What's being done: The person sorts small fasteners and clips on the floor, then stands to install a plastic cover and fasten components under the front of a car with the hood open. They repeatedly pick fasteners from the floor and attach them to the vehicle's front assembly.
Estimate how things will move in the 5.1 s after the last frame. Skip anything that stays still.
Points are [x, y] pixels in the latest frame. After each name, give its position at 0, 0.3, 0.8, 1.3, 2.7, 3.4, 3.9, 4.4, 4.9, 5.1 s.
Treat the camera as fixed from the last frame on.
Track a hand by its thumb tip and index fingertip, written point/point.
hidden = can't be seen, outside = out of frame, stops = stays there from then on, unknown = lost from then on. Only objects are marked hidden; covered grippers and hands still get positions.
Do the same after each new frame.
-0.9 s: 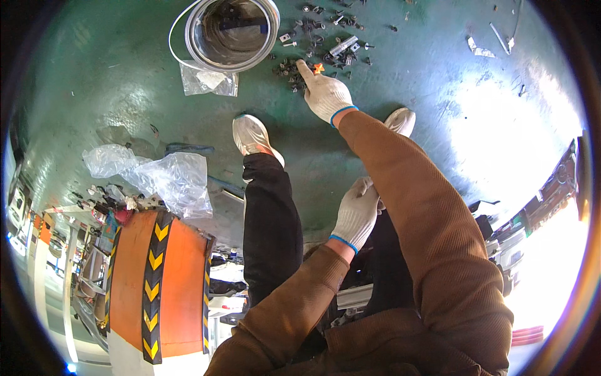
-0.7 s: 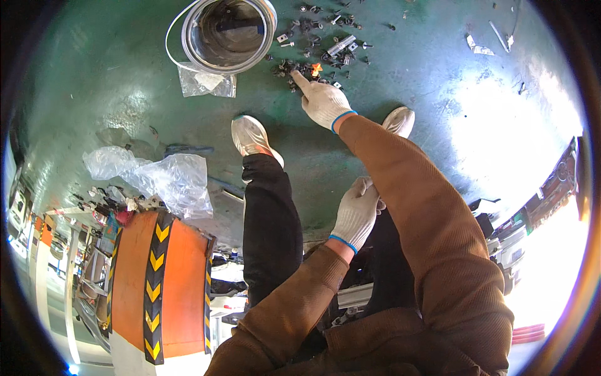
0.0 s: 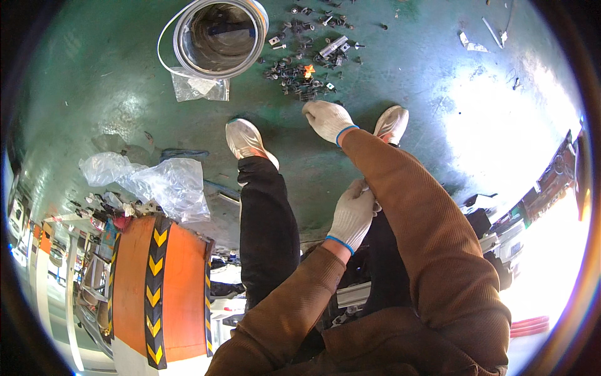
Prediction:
small dark bolt: hidden hidden hidden [323, 62] [366, 234] [356, 372] [334, 362] [331, 347] stops
left hand: [372, 185]/[378, 185] [370, 186]/[378, 185] [371, 180]/[377, 184] [370, 176]/[377, 182] [366, 233]/[364, 228] [360, 374]/[355, 365] [374, 360]/[373, 355] [350, 354]/[357, 355] [341, 349]/[352, 345] [341, 349]/[352, 345]
right hand: [308, 113]/[307, 111] [306, 105]/[311, 105] [328, 72]/[329, 68] [322, 70]/[326, 69] [364, 244]/[362, 237] outside/[355, 372] [333, 363]/[334, 360] [329, 348]/[331, 346] stops

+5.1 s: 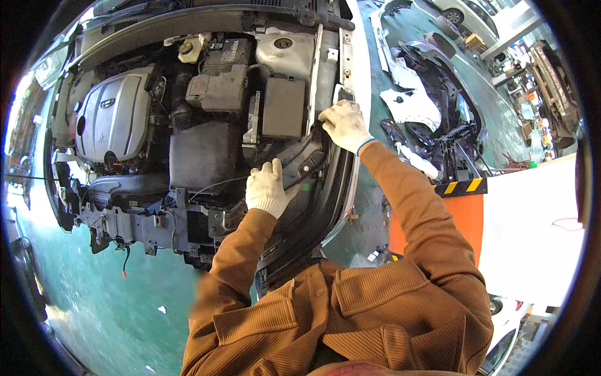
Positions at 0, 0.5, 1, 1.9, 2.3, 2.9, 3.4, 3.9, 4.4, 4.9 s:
left hand: [296, 188]/[274, 166] [298, 187]/[277, 167] [322, 161]/[308, 129] [321, 160]/[309, 130] [319, 161]/[309, 130] [317, 164]/[309, 135] [315, 172]/[301, 127] [318, 171]/[306, 133] [316, 160]/[310, 137] [315, 152]/[311, 135]
right hand: [324, 124]/[323, 120] [322, 123]/[328, 118] [323, 115]/[332, 111] [328, 116]/[333, 112] [326, 115]/[332, 111] [324, 121]/[328, 118] [318, 123]/[325, 118] [329, 125]/[325, 120] [330, 125]/[332, 120] [332, 123]/[333, 118]

